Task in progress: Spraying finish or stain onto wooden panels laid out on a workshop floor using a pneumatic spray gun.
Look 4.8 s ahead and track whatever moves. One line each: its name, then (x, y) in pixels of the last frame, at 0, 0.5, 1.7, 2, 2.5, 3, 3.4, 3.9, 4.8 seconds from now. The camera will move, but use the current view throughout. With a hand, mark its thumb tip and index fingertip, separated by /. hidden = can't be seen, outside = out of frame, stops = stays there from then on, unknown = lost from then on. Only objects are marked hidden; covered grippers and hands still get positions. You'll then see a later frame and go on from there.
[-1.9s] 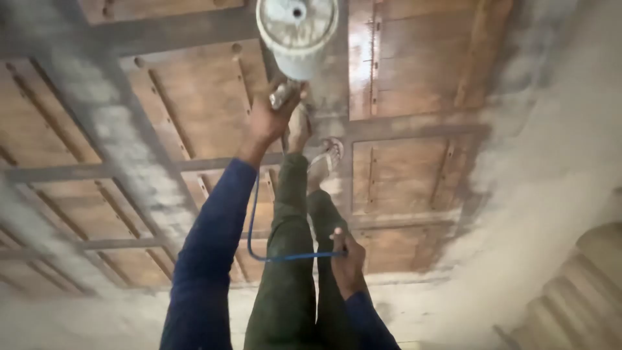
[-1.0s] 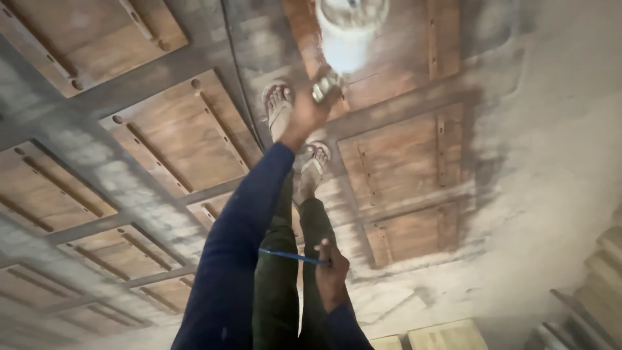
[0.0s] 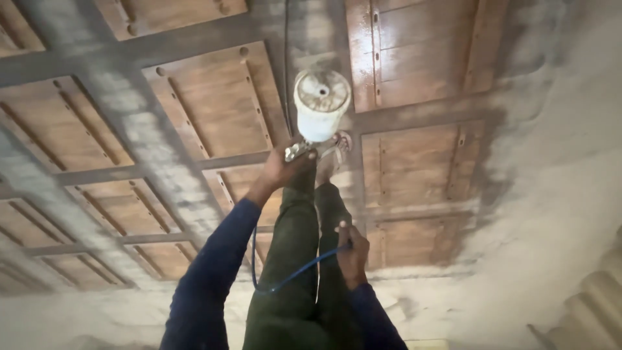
spray gun with white cup: (316, 122) (220, 51) outside outside outside outside outside outside outside
long blue air hose: (303, 268) (298, 250) outside outside outside outside outside outside outside
left hand: (309, 155)/(305, 137) (245, 87)/(239, 76) outside outside outside outside outside outside outside
right hand: (343, 224)/(340, 226) (345, 219)/(344, 223) outside outside outside outside outside outside outside

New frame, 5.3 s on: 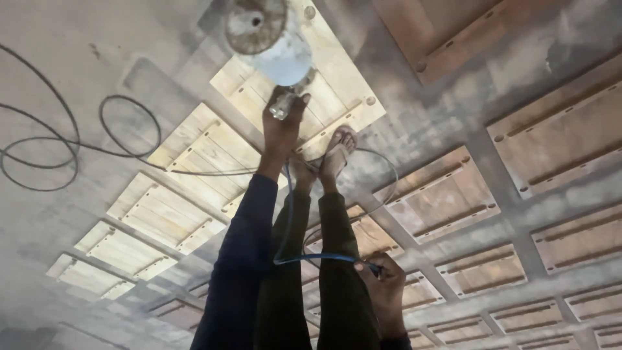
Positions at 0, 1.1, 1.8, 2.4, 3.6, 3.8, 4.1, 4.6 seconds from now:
spray gun with white cup: (279, 60) (419, 31) (441, 24) (285, 19) outside outside outside outside
long blue air hose: (321, 257) (347, 243) (343, 245) (322, 254) outside outside (342, 337) (241, 344)
left hand: (307, 99)/(299, 92) (412, 74)/(405, 57) (423, 74)/(421, 51) (312, 63)/(298, 41) outside outside outside outside
right hand: (358, 264)/(365, 267) (388, 262)/(393, 270) (384, 265)/(388, 273) (359, 272)/(364, 279) outside outside outside outside

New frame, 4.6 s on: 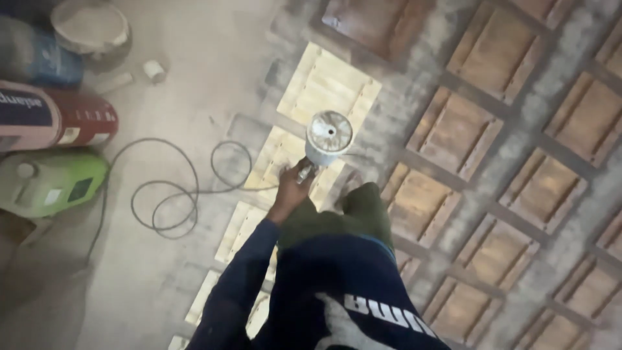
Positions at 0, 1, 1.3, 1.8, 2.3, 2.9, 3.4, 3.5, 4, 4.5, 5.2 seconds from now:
spray gun with white cup: (323, 149) (317, 234) (300, 213) (273, 175) (272, 174) (262, 166) (309, 172) (308, 170) (285, 158) (282, 146) (302, 139)
long blue air hose: (369, 239) (357, 293) (347, 322) (318, 270) (319, 263) (317, 257) (325, 244) (326, 240) (315, 212) (314, 208) (317, 202)
left hand: (315, 177)/(312, 164) (320, 254)/(313, 249) (309, 235)/(304, 225) (290, 189)/(281, 184) (288, 185)/(282, 181) (280, 175)/(275, 172) (315, 187)/(312, 184) (315, 187)/(311, 183) (295, 172)/(290, 167) (291, 161)/(288, 157) (304, 155)/(303, 151)
right hand: (395, 309)/(394, 306) (378, 295)/(381, 291) (354, 321)/(352, 312) (335, 275)/(341, 278) (331, 268)/(339, 276) (332, 264)/(341, 272) (342, 242)/(346, 246) (344, 236)/(349, 238) (327, 194)/(332, 201) (332, 190)/(336, 201) (335, 185)/(338, 196)

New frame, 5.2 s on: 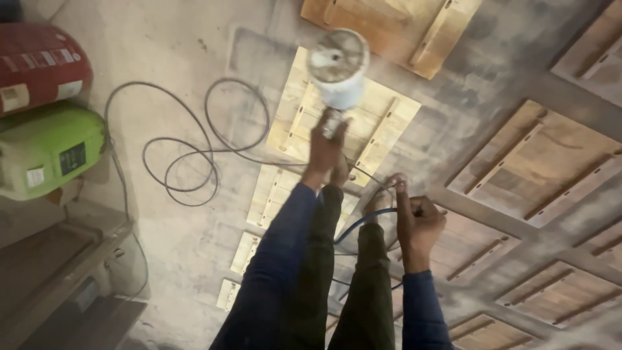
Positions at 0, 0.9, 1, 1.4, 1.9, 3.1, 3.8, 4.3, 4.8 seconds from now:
spray gun with white cup: (339, 86) (304, 45) (285, 44) (386, 61) (331, 16) outside outside outside outside
long blue air hose: (364, 218) (359, 200) (357, 198) (384, 185) (411, 173) (445, 163) (453, 158) (443, 156) (454, 166)
left hand: (343, 120)/(342, 109) (315, 84)/(306, 71) (304, 74)/(294, 65) (388, 105)/(380, 94) (348, 45)/(340, 38) (418, 41)/(408, 27) (447, 30)/(437, 13) outside outside
right hand: (401, 188)/(404, 207) (403, 175)/(409, 193) (394, 173)/(399, 189) (418, 155)/(422, 168) (443, 138)/(451, 157) (481, 120)/(488, 142) (492, 115)/(499, 137) (485, 124)/(492, 145) (495, 129)/(500, 152)

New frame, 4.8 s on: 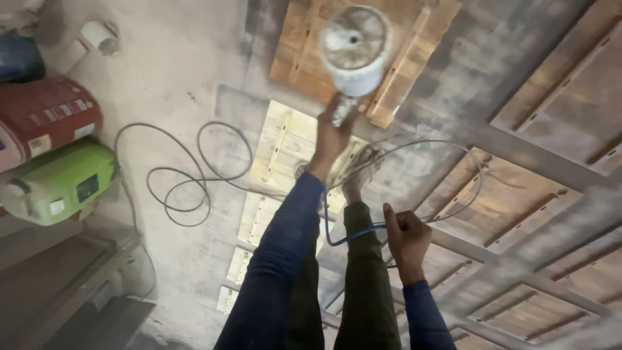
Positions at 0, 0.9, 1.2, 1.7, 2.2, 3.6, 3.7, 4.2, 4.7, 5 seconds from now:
spray gun with white cup: (354, 71) (286, 113) (308, 127) (298, 145) (295, 160) (126, 100) (131, 74) outside outside outside
long blue air hose: (358, 233) (336, 256) (329, 261) (320, 266) (315, 273) (241, 239) (228, 232) (124, 181) outside outside
left hand: (360, 108)/(354, 95) (306, 141)/(300, 131) (316, 158)/(310, 145) (306, 174)/(301, 164) (301, 193)/(295, 179) (122, 137)/(125, 116) (120, 109)/(123, 91) outside outside outside
right hand: (388, 207)/(394, 223) (363, 230)/(371, 246) (351, 234)/(360, 250) (343, 238)/(353, 252) (337, 244)/(345, 260) (335, 318)/(338, 323) unknown

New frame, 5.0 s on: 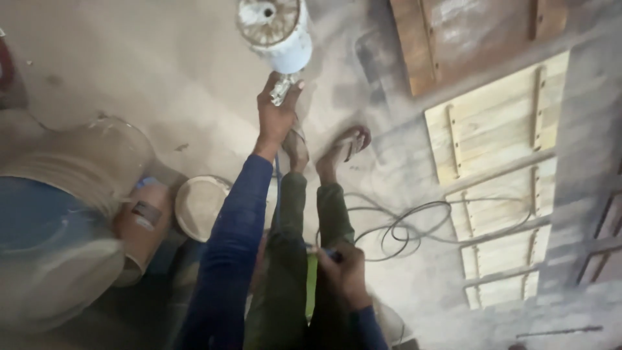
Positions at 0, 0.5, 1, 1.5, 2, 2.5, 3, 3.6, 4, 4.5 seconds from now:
spray gun with white cup: (283, 49) (347, 102) (332, 53) (356, 59) outside outside outside outside outside outside
long blue air hose: (311, 247) (316, 250) (323, 246) (335, 241) (344, 214) (231, 45) outside outside outside outside
left hand: (302, 88)/(294, 79) (345, 138)/(338, 121) (342, 92)/(336, 76) (360, 99)/(351, 84) (330, 42)/(325, 27) outside outside outside outside outside
right hand: (314, 251)/(328, 259) (332, 250)/(341, 261) (334, 249)/(345, 263) (352, 243)/(362, 258) (365, 218)/(379, 231) (262, 63)/(281, 85) outside outside outside outside

